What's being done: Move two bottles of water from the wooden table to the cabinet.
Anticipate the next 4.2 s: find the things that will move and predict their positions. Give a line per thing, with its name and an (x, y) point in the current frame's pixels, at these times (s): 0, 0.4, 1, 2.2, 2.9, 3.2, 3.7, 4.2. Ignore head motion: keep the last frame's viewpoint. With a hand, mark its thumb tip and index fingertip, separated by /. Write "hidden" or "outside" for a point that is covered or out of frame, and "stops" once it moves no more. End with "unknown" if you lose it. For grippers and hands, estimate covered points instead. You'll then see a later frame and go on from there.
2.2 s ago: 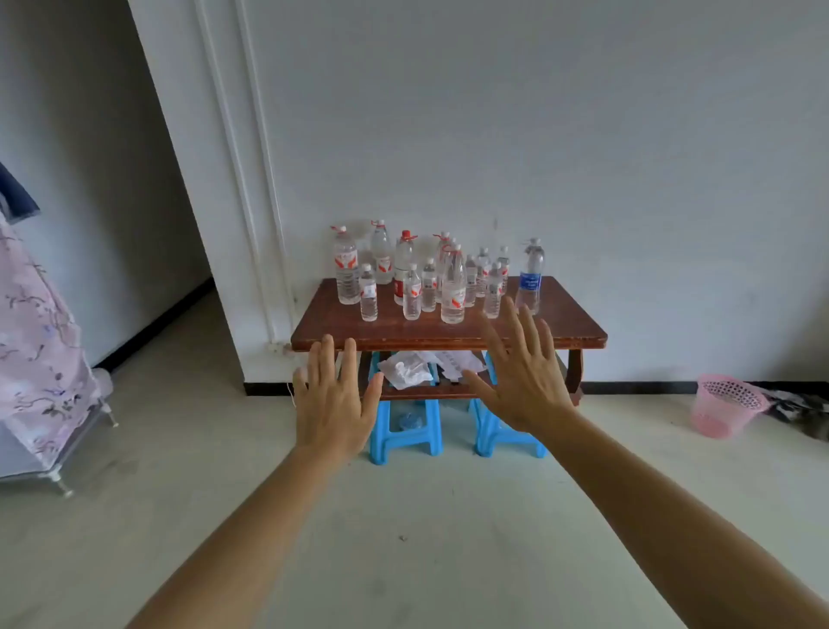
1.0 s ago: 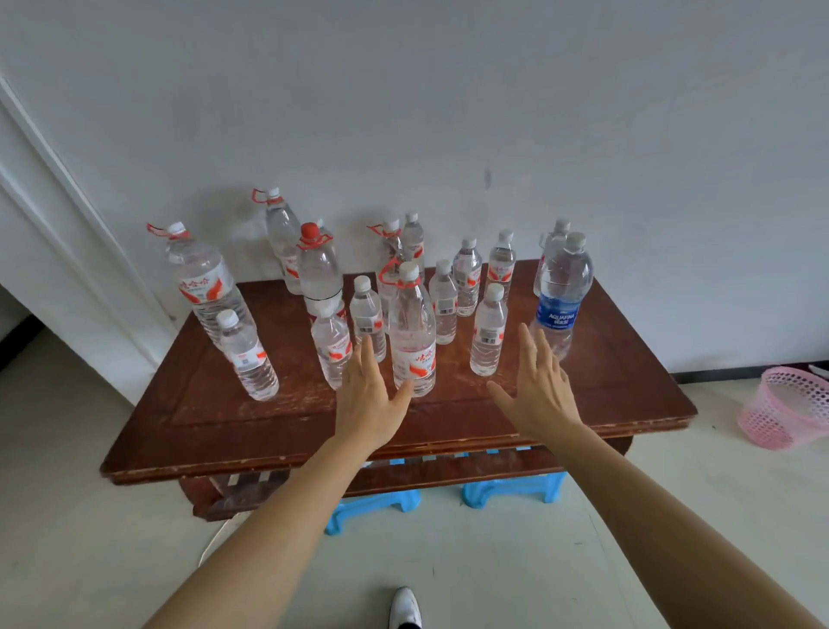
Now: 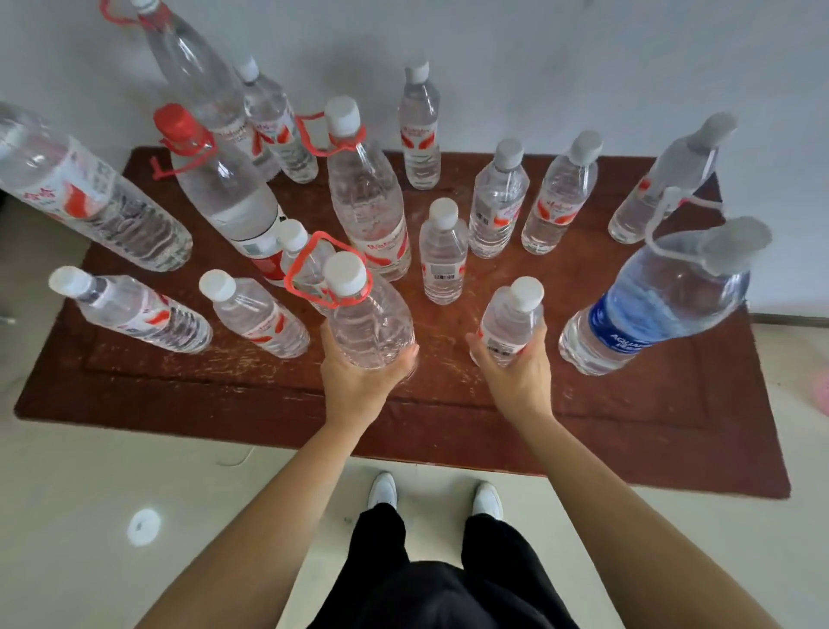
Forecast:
large water bottle with white cap and red handle: (369, 318) (375, 329) (380, 336) (231, 475) outside hidden hidden hidden
small water bottle with white cap: (510, 322) (505, 322) (505, 324) (446, 370) outside outside hidden hidden
left hand: (416, 348)/(355, 308) (426, 350)/(350, 313) (420, 366)/(360, 321) (291, 467)/(246, 444) outside unknown
right hand: (469, 338)/(527, 298) (470, 345)/(517, 305) (469, 342)/(518, 308) (415, 409)/(448, 355) outside outside unknown

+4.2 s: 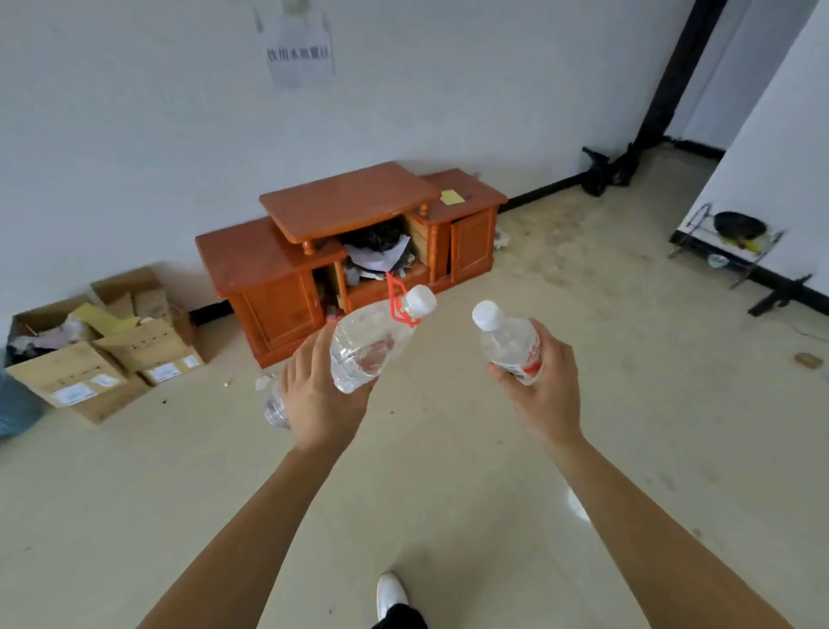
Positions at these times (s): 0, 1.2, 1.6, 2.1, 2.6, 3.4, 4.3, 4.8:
large water bottle with white cap and red handle: (356, 353) (310, 140) (288, 130) (277, 136) (273, 149) (275, 129) hidden hidden
small water bottle with white cap: (513, 345) (379, 129) (342, 121) (316, 144) (300, 153) (298, 134) hidden hidden
left hand: (377, 372)/(333, 324) (313, 166)/(304, 136) (290, 154)/(283, 128) (288, 151)/(265, 143) (284, 162)/(260, 159) (262, 122)/(248, 125) (99, 113)/(38, 91) (281, 374)/(292, 448)
right hand: (490, 367)/(527, 323) (379, 153)/(385, 128) (344, 142)/(349, 122) (313, 158)/(321, 151) (297, 165)/(304, 160) (290, 121)/(295, 113) (105, 107)/(56, 76) (104, 382)/outside

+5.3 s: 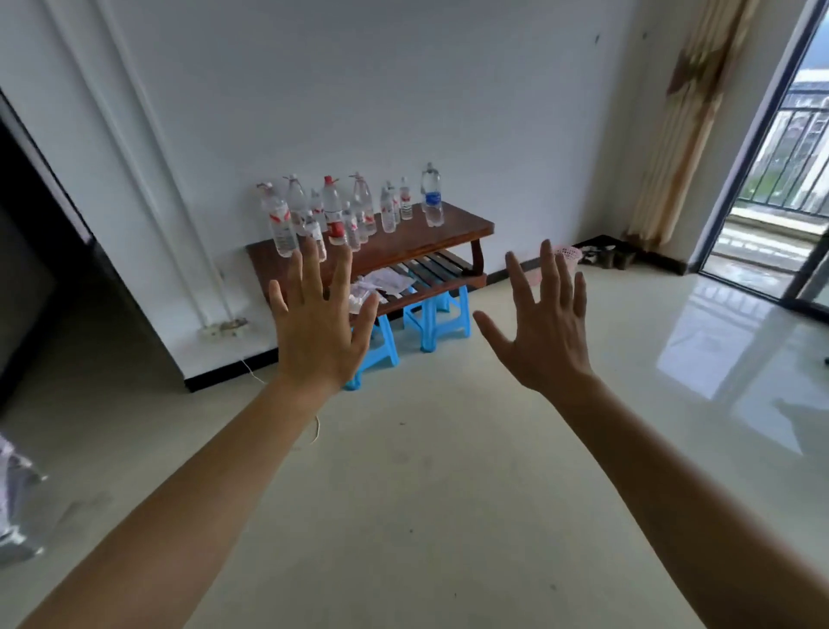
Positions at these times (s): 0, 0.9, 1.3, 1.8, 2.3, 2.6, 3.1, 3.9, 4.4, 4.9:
small water bottle with white cap: (315, 239) (315, 239) (315, 239) (315, 239) (313, 234) (312, 238) (282, 254) (187, 449) outside hidden
small water bottle with white cap: (351, 228) (351, 228) (351, 228) (351, 228) (347, 226) (342, 226) (318, 230) (165, 377) outside hidden
left hand: (370, 294)/(344, 246) (314, 211)/(300, 194) (322, 201)/(307, 188) (319, 232)/(297, 222) (321, 235)/(302, 224) (318, 243)/(302, 227) (290, 265)/(275, 239) (236, 460)/(159, 439) outside unknown
right hand: (481, 312)/(514, 255) (355, 211)/(371, 187) (354, 203)/(364, 179) (339, 227)/(351, 207) (338, 230)/(350, 212) (340, 232)/(341, 209) (323, 235)/(310, 216) (192, 372)/(143, 366) outside unknown

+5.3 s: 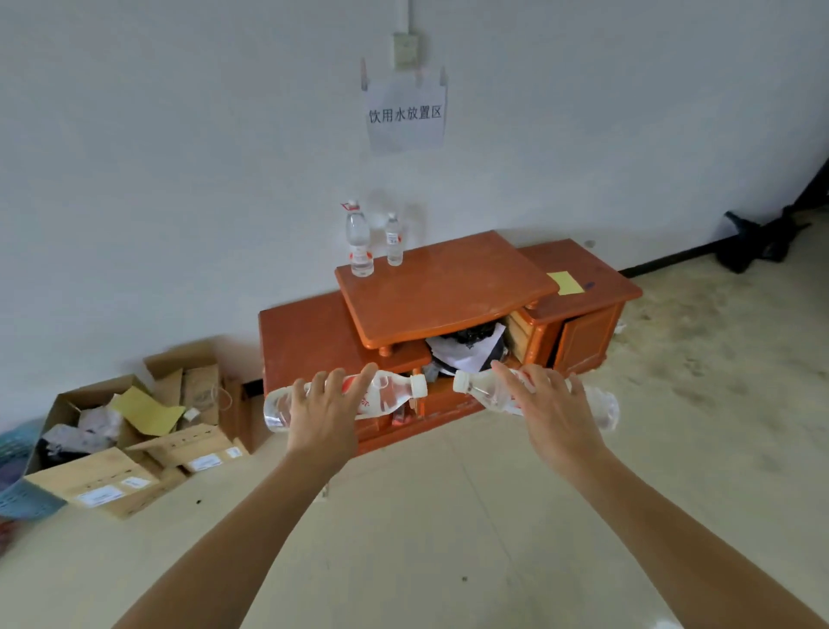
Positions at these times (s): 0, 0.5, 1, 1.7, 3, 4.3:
small water bottle with white cap: (347, 397) (405, 272) (411, 207) (392, 229) (400, 190) hidden
small water bottle with white cap: (531, 394) (510, 283) (473, 219) (426, 216) (418, 192) hidden
left hand: (350, 413)/(368, 354) (402, 291)/(413, 253) (414, 230)/(399, 210) (402, 240)/(382, 234) (375, 168)/(362, 162) unknown
right hand: (547, 444)/(505, 373) (508, 311)/(496, 266) (468, 244)/(463, 208) (419, 232)/(431, 215) (400, 168)/(405, 149) unknown

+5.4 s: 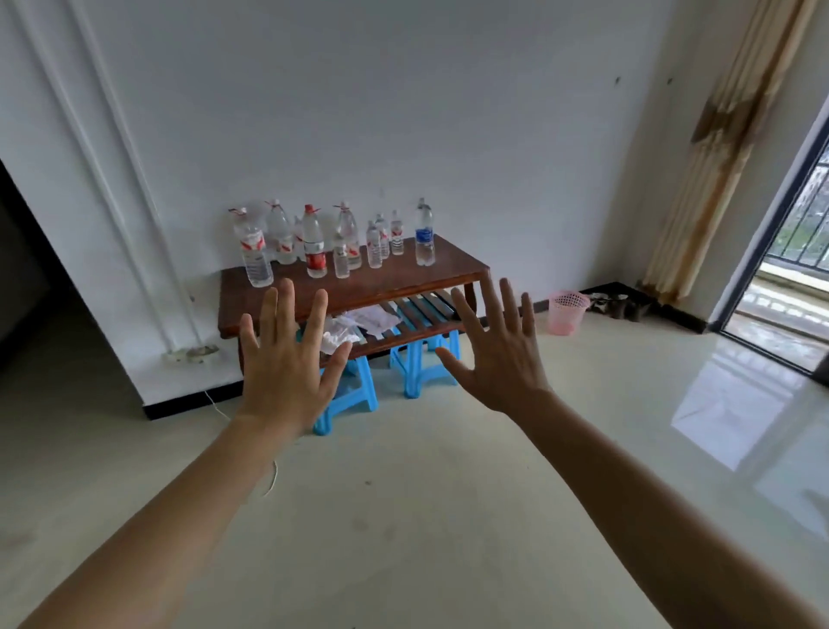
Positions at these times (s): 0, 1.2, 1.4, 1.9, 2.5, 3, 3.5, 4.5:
small water bottle with white cap: (341, 254) (341, 254) (341, 254) (337, 251) (349, 263) (312, 292) (289, 425) hidden
small water bottle with white cap: (374, 245) (374, 245) (374, 245) (374, 245) (366, 248) (320, 252) (246, 339) hidden
left hand: (343, 344)/(317, 300) (364, 239)/(347, 222) (354, 243)/(332, 231) (347, 251)/(329, 238) (356, 265)/(342, 244) (331, 297)/(312, 276) (355, 417)/(287, 396) unknown
right hand: (440, 352)/(459, 295) (394, 236)/(400, 216) (380, 239)/(388, 220) (367, 251)/(379, 231) (378, 254)/(369, 230) (333, 256)/(317, 238) (263, 335)/(238, 330) unknown

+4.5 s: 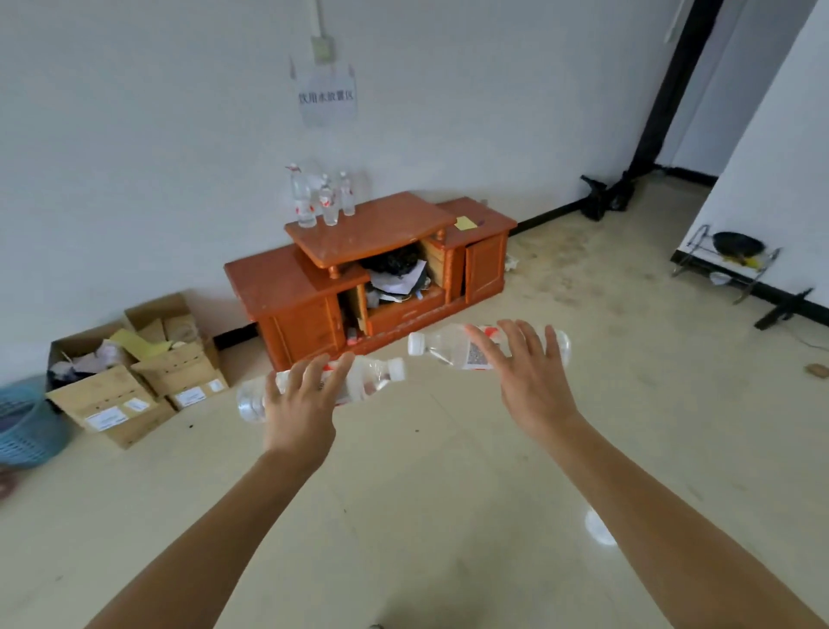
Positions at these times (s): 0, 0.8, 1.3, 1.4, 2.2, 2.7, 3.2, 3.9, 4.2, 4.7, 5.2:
small water bottle with white cap: (324, 385) (319, 206) (311, 170) (307, 170) (310, 209) (311, 217) (311, 220) (311, 220) hidden hidden hidden
small water bottle with white cap: (486, 346) (412, 183) (365, 155) (358, 155) (344, 188) (342, 195) (339, 196) (339, 196) hidden hidden hidden
left hand: (303, 436)/(341, 369) (318, 215)/(329, 184) (311, 176)/(302, 155) (308, 172)/(297, 155) (320, 202)/(303, 197) (319, 212)/(305, 201) (319, 207)/(302, 206) (332, 101)/(324, 87) (400, 80)/(397, 61) (585, 125)/(606, 99) outside
right hand: (521, 389)/(477, 327) (424, 207)/(410, 173) (376, 177)/(364, 149) (367, 174)/(356, 147) (338, 198)/(349, 194) (337, 204)/(348, 199) (344, 209)/(353, 202) (370, 110)/(381, 95) (439, 104)/(455, 87) (609, 165)/(657, 139) outside

